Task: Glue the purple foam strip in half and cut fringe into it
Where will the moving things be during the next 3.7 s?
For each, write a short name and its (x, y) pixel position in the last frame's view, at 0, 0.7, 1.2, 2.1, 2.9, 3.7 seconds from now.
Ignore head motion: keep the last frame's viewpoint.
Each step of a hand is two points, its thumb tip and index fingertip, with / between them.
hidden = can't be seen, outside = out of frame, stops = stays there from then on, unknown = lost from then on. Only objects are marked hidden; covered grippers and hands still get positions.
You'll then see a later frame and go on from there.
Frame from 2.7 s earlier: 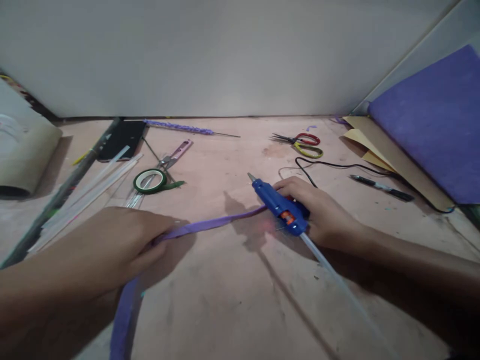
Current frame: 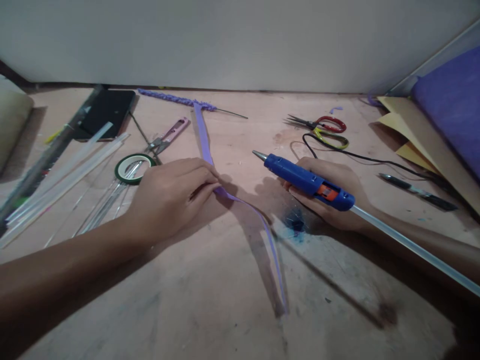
purple foam strip: (220, 191) (219, 202) (221, 206) (223, 215) (222, 214) (220, 212)
blue hot glue gun: (307, 182) (305, 186) (303, 186) (298, 192) (310, 228) (283, 231)
left hand: (220, 179)/(221, 189) (218, 183)/(217, 192) (219, 190)/(217, 198) (247, 231)/(215, 198) unknown
right hand: (291, 194)/(292, 190) (291, 195)/(293, 191) (289, 196)/(292, 193) (287, 198)/(291, 196) (287, 216)/(291, 216) (273, 217)/(276, 222)

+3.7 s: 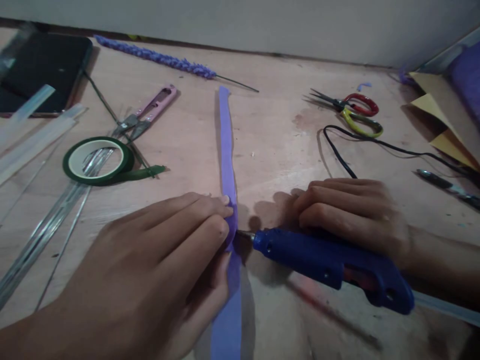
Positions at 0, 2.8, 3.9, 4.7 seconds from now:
blue hot glue gun: (330, 262) (331, 263) (334, 273) (339, 283)
left hand: (222, 252)/(237, 247) (222, 244)/(234, 238) (221, 236)/(233, 235) (222, 237)/(231, 242)
right hand: (320, 245)/(309, 240) (312, 229)/(314, 243) (314, 233)/(315, 247) (311, 240)/(316, 254)

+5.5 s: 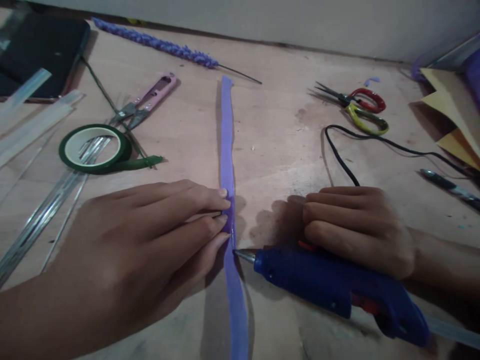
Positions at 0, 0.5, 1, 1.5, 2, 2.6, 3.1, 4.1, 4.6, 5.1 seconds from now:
purple foam strip: (229, 226) (229, 228) (233, 227) (237, 226) (254, 313) (232, 292) (238, 295) (241, 342) outside outside
blue hot glue gun: (336, 287) (345, 313) (469, 219) (436, 202) stops
right hand: (306, 236)/(315, 255) (308, 252)/(326, 279) (459, 214)/(419, 189) (395, 259)/(372, 236) outside/(262, 255) (269, 323)/(272, 311) (266, 324)/(279, 319) outside outside outside

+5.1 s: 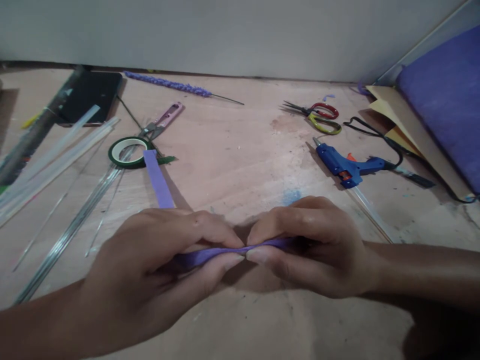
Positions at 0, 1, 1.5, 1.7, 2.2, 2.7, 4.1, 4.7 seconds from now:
purple foam strip: (229, 251) (228, 247) (229, 240) (229, 239) (230, 240) (230, 248) (232, 250) (239, 207)
left hand: (236, 250)/(244, 259) (229, 245)/(228, 265) (226, 239)/(216, 261) (225, 237)/(216, 259) (227, 241)/(228, 257) (233, 246)/(227, 269) (242, 252)/(238, 264) (228, 224)/(245, 229)
right hand: (246, 261)/(251, 259) (250, 249)/(253, 251) (288, 306)/(276, 256) (323, 203)/(280, 203) (266, 208)/(258, 195) (244, 236)/(253, 244) (256, 202)/(249, 197) (242, 225)/(256, 245)

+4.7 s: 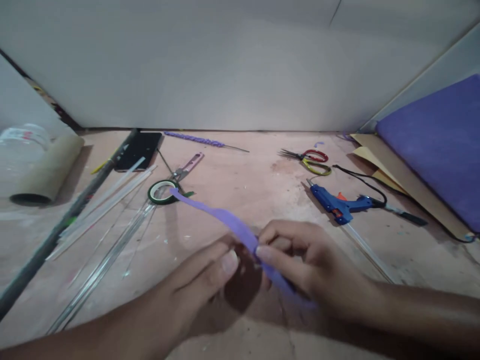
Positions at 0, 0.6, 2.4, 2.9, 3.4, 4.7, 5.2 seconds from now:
purple foam strip: (247, 238) (235, 225) (229, 220) (226, 225) (251, 255) (292, 258) (268, 265)
left hand: (240, 253)/(253, 259) (248, 237)/(234, 264) (201, 244)/(185, 264) (194, 257)/(180, 303) unknown
right hand: (250, 255)/(261, 273) (277, 190)/(288, 217) (337, 196)/(342, 205) (349, 184)/(362, 197) (294, 155)/(289, 136) (296, 235)/(290, 243) (267, 232)/(266, 250)

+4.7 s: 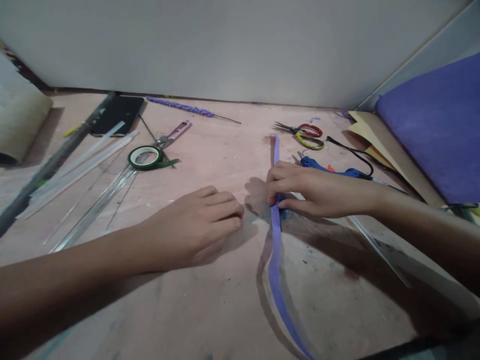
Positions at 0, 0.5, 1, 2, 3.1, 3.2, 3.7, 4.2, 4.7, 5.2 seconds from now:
purple foam strip: (276, 228) (252, 233) (237, 232) (234, 224) (231, 231) (232, 234) (231, 232) (223, 224) stops
blue hot glue gun: (326, 168) (326, 168) (326, 168) (326, 168) (320, 174) (320, 174) (329, 171) (301, 228) (277, 229) (276, 229)
left hand: (225, 229)/(235, 237) (218, 240)/(235, 241) (234, 237)/(242, 236) (233, 219)/(237, 177) (237, 237)/(230, 215) (242, 248)/(233, 214) (242, 250)/(238, 213) (218, 210)/(239, 207) (216, 205)/(236, 205) (217, 208)/(238, 203)
right hand: (279, 203)/(272, 210) (249, 197)/(246, 213) (259, 173)/(241, 173) (323, 154)/(315, 152) (341, 183)/(327, 167) (341, 183)/(327, 168) (335, 184)/(335, 171) (289, 237)/(287, 223) (268, 227)/(269, 224) (259, 233)/(271, 222)

